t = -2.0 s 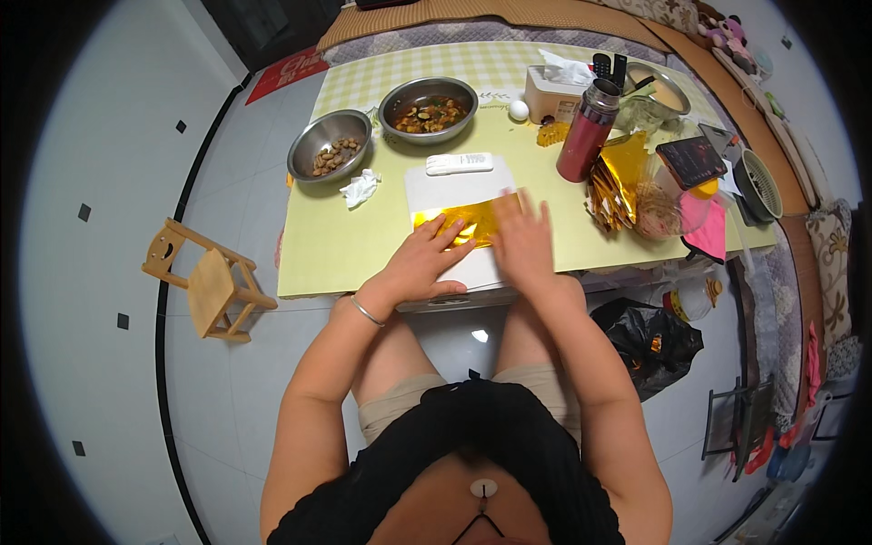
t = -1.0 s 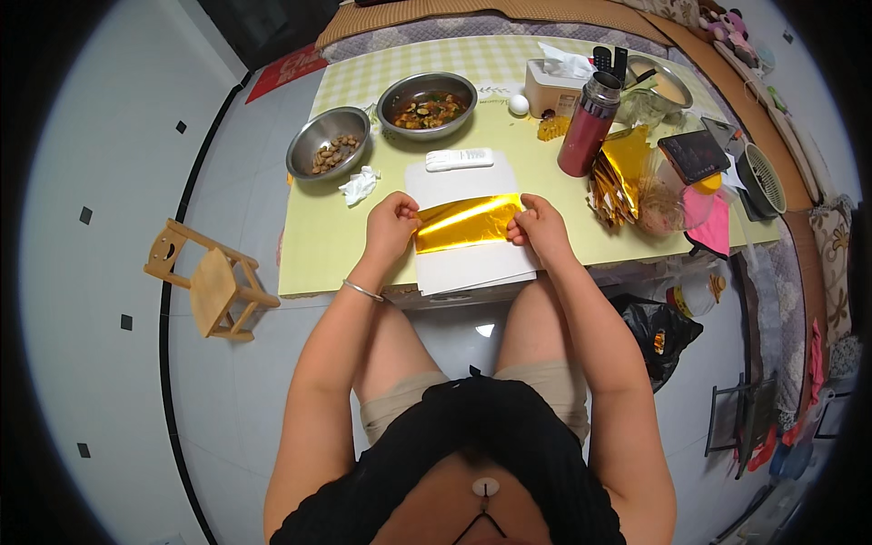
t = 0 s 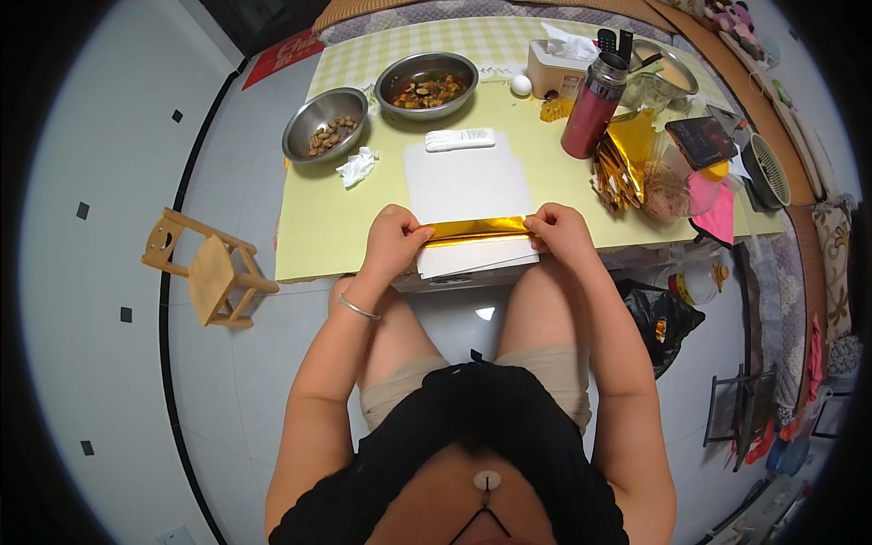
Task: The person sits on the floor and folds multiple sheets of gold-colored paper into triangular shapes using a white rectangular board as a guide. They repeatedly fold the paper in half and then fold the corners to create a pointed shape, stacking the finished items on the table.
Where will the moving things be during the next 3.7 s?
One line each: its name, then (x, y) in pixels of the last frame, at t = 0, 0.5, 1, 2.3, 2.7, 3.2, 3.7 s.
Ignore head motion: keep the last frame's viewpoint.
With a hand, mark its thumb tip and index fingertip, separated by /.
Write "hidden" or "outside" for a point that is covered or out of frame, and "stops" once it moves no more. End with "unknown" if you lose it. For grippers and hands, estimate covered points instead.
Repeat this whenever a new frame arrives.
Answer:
left hand: (428, 233)/(415, 237) (428, 239)/(413, 241) (445, 245)/(471, 230) (437, 229)/(459, 228) (472, 290)/(473, 250) (444, 253)/(444, 249) (445, 218)/(439, 205)
right hand: (526, 219)/(533, 231) (526, 227)/(537, 233) (492, 259)/(486, 226) (550, 241)/(533, 205) (508, 269)/(507, 265) (495, 247)/(496, 242) (511, 221)/(525, 226)

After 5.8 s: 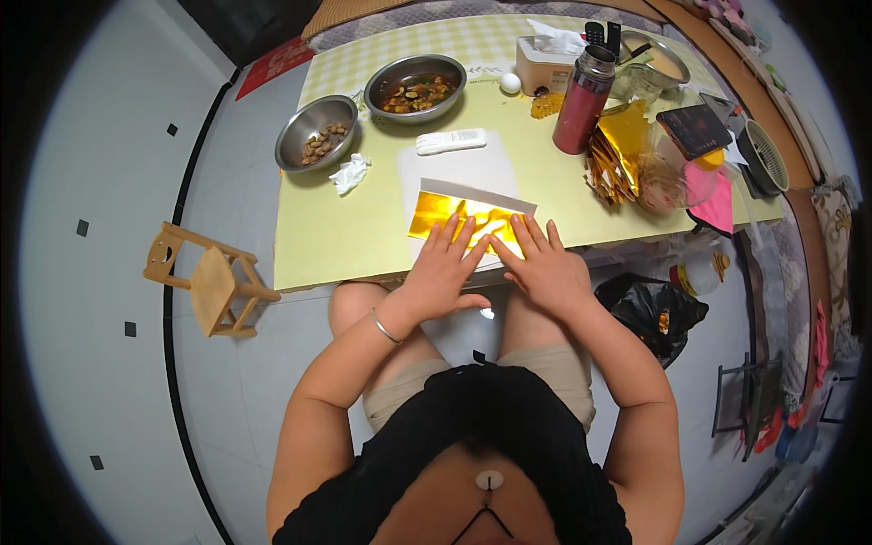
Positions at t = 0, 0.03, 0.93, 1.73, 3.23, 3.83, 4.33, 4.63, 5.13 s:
gold foil paper sheet with white back: (473, 219) (475, 220) (475, 215) (471, 212) (458, 229) (461, 224) (460, 224) (462, 224) (476, 229)
left hand: (483, 292)/(478, 230) (485, 296)/(483, 236) (485, 244)/(475, 245) (480, 234)/(470, 244) (433, 262)/(432, 243) (441, 224)/(437, 202) (446, 220)/(443, 197) (444, 242)/(446, 229) (451, 218)/(452, 192)
right hand: (509, 273)/(497, 236) (511, 273)/(499, 237) (517, 229)/(522, 224) (485, 274)/(488, 222) (459, 259)/(467, 248) (467, 241)/(477, 230) (467, 246)/(462, 219) (465, 248)/(461, 219) (503, 204)/(487, 166)

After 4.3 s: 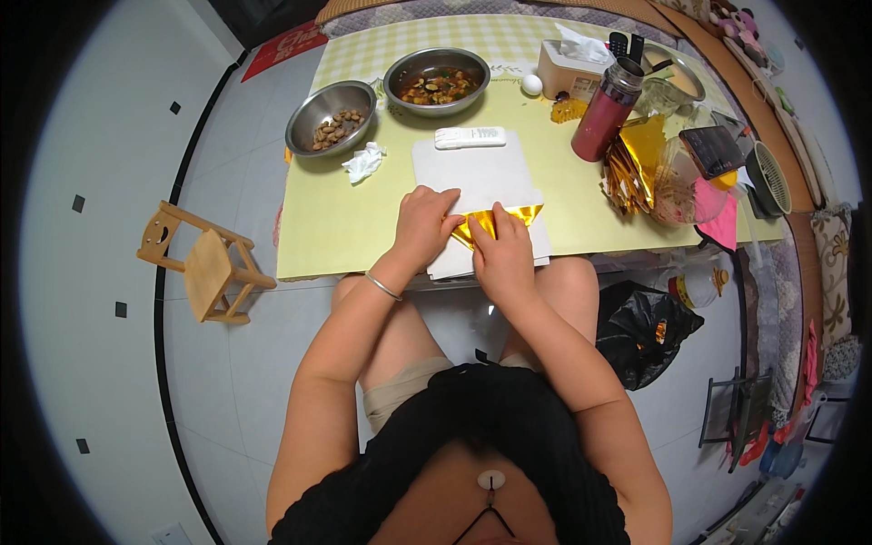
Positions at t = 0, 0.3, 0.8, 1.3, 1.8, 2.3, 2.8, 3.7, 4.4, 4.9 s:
gold foil paper sheet with white back: (474, 222) (476, 223) (490, 228) (493, 232) (490, 233) (485, 245) (481, 241) (470, 196) (502, 208) (612, 165)
left hand: (460, 217)/(458, 193) (457, 239)/(460, 227) (465, 215)/(468, 190) (480, 266)/(485, 226) (453, 251)/(460, 221) (448, 258)/(455, 235) (446, 249)/(450, 230) (417, 211)/(418, 206) (454, 226)/(452, 225) (590, 190)/(586, 189)
right hand: (479, 245)/(476, 217) (477, 247)/(475, 217) (518, 206)/(506, 166) (505, 242)/(504, 202) (531, 244)/(519, 211) (531, 248)/(519, 219) (518, 240)/(517, 222) (530, 204)/(524, 200) (561, 209)/(556, 212) (646, 237)/(631, 233)

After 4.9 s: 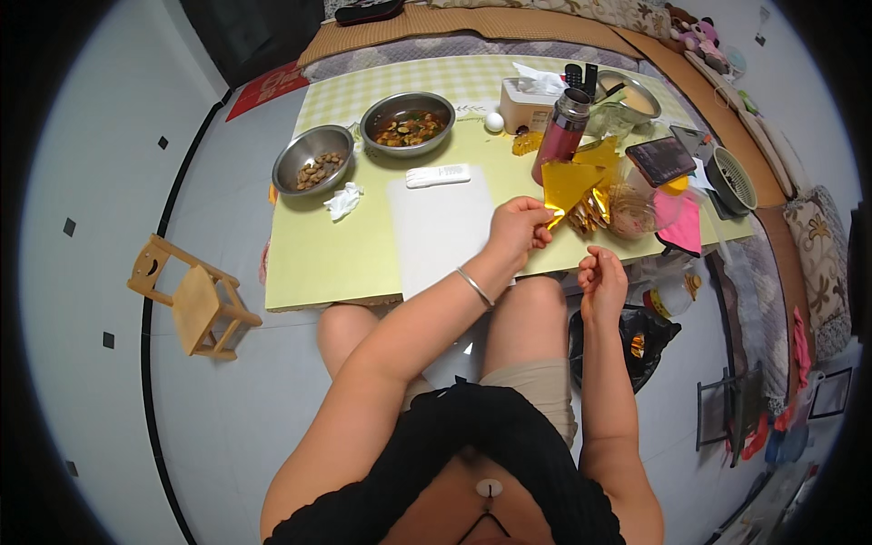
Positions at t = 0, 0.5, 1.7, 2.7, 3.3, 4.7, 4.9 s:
gold foil paper sheet with white back: (567, 187) (596, 160) stops
left hand: (549, 213)/(545, 212) (602, 189)/(602, 200) (414, 284)/(417, 277) (407, 239)/(397, 241) (407, 233)/(401, 218) (401, 239)/(399, 235) (399, 237)/(399, 238)
right hand: (606, 249)/(592, 248) (602, 257)/(589, 256) (487, 278)/(485, 261) (489, 221)/(499, 230) (488, 222)/(503, 229) (489, 212)/(486, 208) (490, 208)/(490, 213)

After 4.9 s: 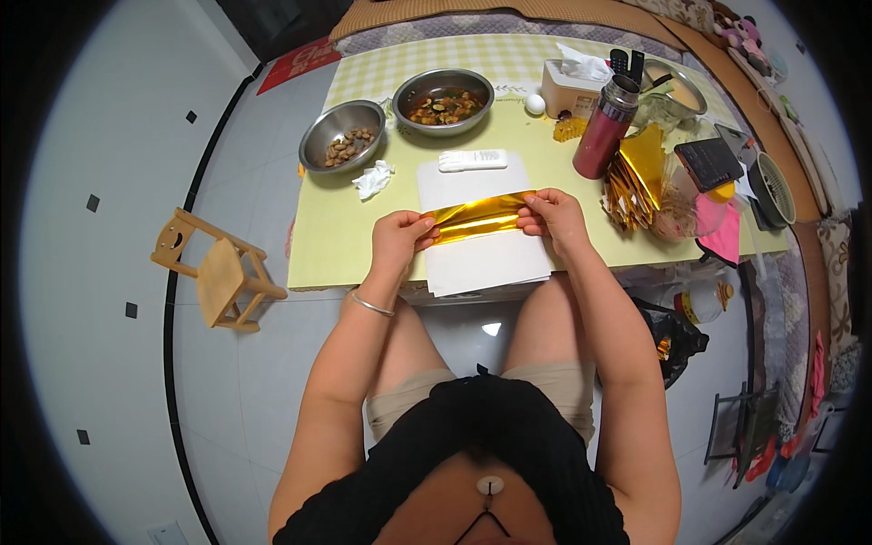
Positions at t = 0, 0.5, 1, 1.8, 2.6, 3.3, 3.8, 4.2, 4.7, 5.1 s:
gold foil paper sheet with white back: (477, 219) (480, 231) (486, 230) (480, 233) (493, 232) (481, 230) (487, 240) (488, 239) (488, 237) (488, 231)
left hand: (430, 220)/(430, 222) (434, 238)/(424, 240) (453, 238)/(469, 216) (465, 251)/(444, 243) (479, 234)/(476, 235) (440, 229)/(457, 229) (473, 246)/(480, 230) (457, 286)/(466, 248) (458, 274)/(461, 269) (460, 256)/(457, 249)
right hand: (528, 195)/(527, 201) (529, 216)/(534, 225) (524, 218)/(534, 209) (516, 232)/(519, 224) (512, 230)/(510, 216) (528, 242)/(552, 172) (528, 266)/(521, 259) (530, 266)/(524, 257) (523, 265)/(524, 258) (516, 243)/(521, 239)

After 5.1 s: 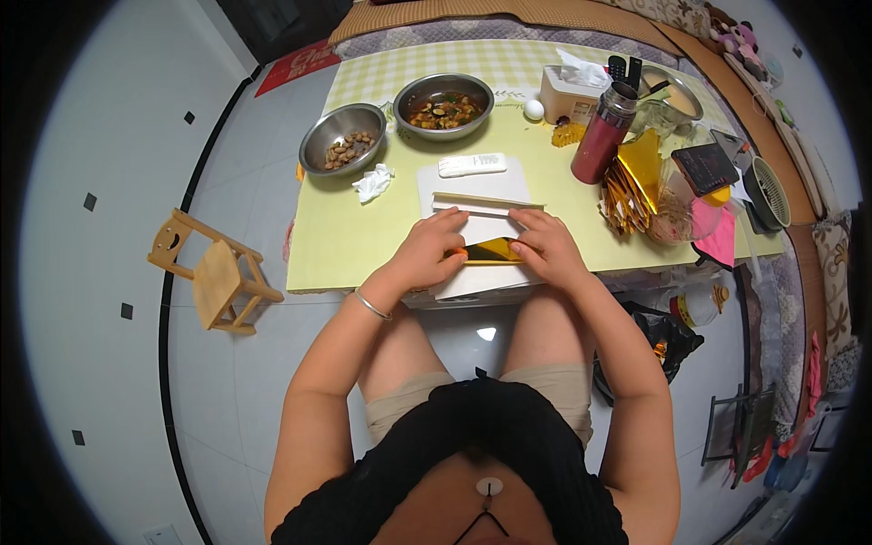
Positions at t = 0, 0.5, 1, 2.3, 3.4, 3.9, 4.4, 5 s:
gold foil paper sheet with white back: (488, 234) (490, 222) (495, 218) (483, 232) (479, 231) (479, 231) (480, 215) (479, 215)
left hand: (460, 259)/(457, 252) (465, 211)/(450, 206) (504, 266)/(491, 214) (488, 271)/(477, 240) (494, 297)/(484, 239) (458, 287)/(437, 227) (491, 253)/(487, 249) (491, 246)/(484, 246)
right hand: (516, 247)/(521, 243) (522, 216)/(531, 217) (529, 213)/(536, 217) (519, 221)/(528, 225) (478, 265)/(483, 223) (523, 261)/(522, 236) (518, 260)/(520, 247) (511, 247)/(518, 237)

